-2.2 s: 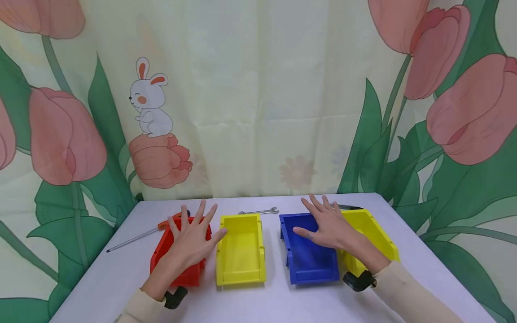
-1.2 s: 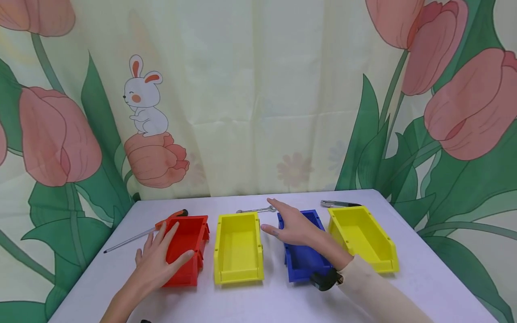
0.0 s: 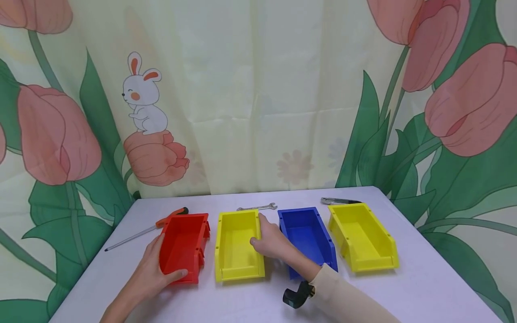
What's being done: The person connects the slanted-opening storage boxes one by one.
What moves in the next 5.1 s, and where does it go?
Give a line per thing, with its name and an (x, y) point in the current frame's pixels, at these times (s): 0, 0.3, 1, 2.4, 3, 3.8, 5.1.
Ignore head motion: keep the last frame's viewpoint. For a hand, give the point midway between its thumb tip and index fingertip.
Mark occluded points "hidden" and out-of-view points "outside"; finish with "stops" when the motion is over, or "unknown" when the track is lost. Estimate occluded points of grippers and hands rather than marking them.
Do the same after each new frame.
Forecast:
yellow storage bin: (240, 245) (239, 245) (239, 244) (229, 234) (224, 229) (225, 230) (226, 232)
right hand: (257, 228) (257, 227) (257, 230) (249, 219) (245, 213) stops

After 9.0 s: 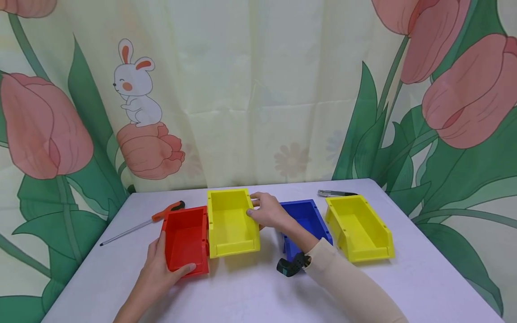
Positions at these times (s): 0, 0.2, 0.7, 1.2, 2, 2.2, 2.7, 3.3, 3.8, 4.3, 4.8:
left hand: (184, 251) (184, 250) (184, 251) (184, 251) (185, 250) (184, 251) (183, 249) (181, 248) (179, 246) (172, 243) (171, 244)
right hand: (249, 206) (250, 206) (246, 206) (246, 205) (244, 206) (245, 208) (247, 207) (216, 211) (204, 222) stops

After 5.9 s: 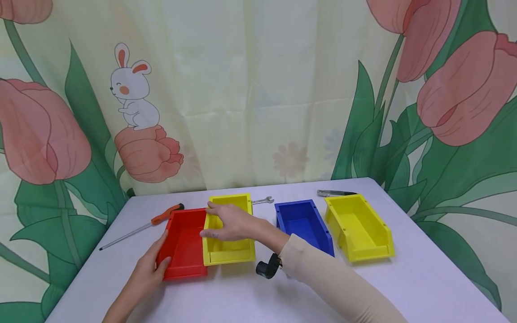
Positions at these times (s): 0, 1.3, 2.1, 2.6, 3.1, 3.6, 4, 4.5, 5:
left hand: (172, 247) (179, 248) (179, 248) (180, 247) (180, 247) (178, 249) (183, 247) stops
right hand: (205, 224) (206, 226) (207, 231) (207, 232) (208, 232) (207, 236) (206, 235) (238, 214) (302, 200)

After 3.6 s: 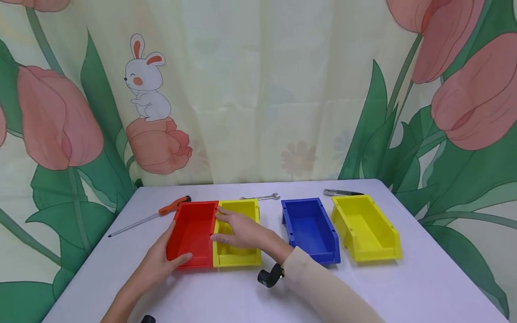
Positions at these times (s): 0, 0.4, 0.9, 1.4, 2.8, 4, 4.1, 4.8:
blue storage bin: (310, 231) (310, 231) (310, 231) (310, 231) (303, 225) (285, 218) stops
right hand: (215, 229) (214, 228) (246, 209) (310, 199) (320, 211) (302, 201) stops

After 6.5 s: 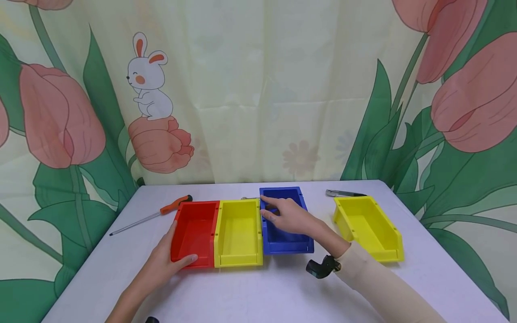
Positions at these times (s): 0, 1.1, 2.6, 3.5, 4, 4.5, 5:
right hand: (263, 206) (262, 211) (263, 218) (370, 208) (386, 218) (388, 219) (384, 216)

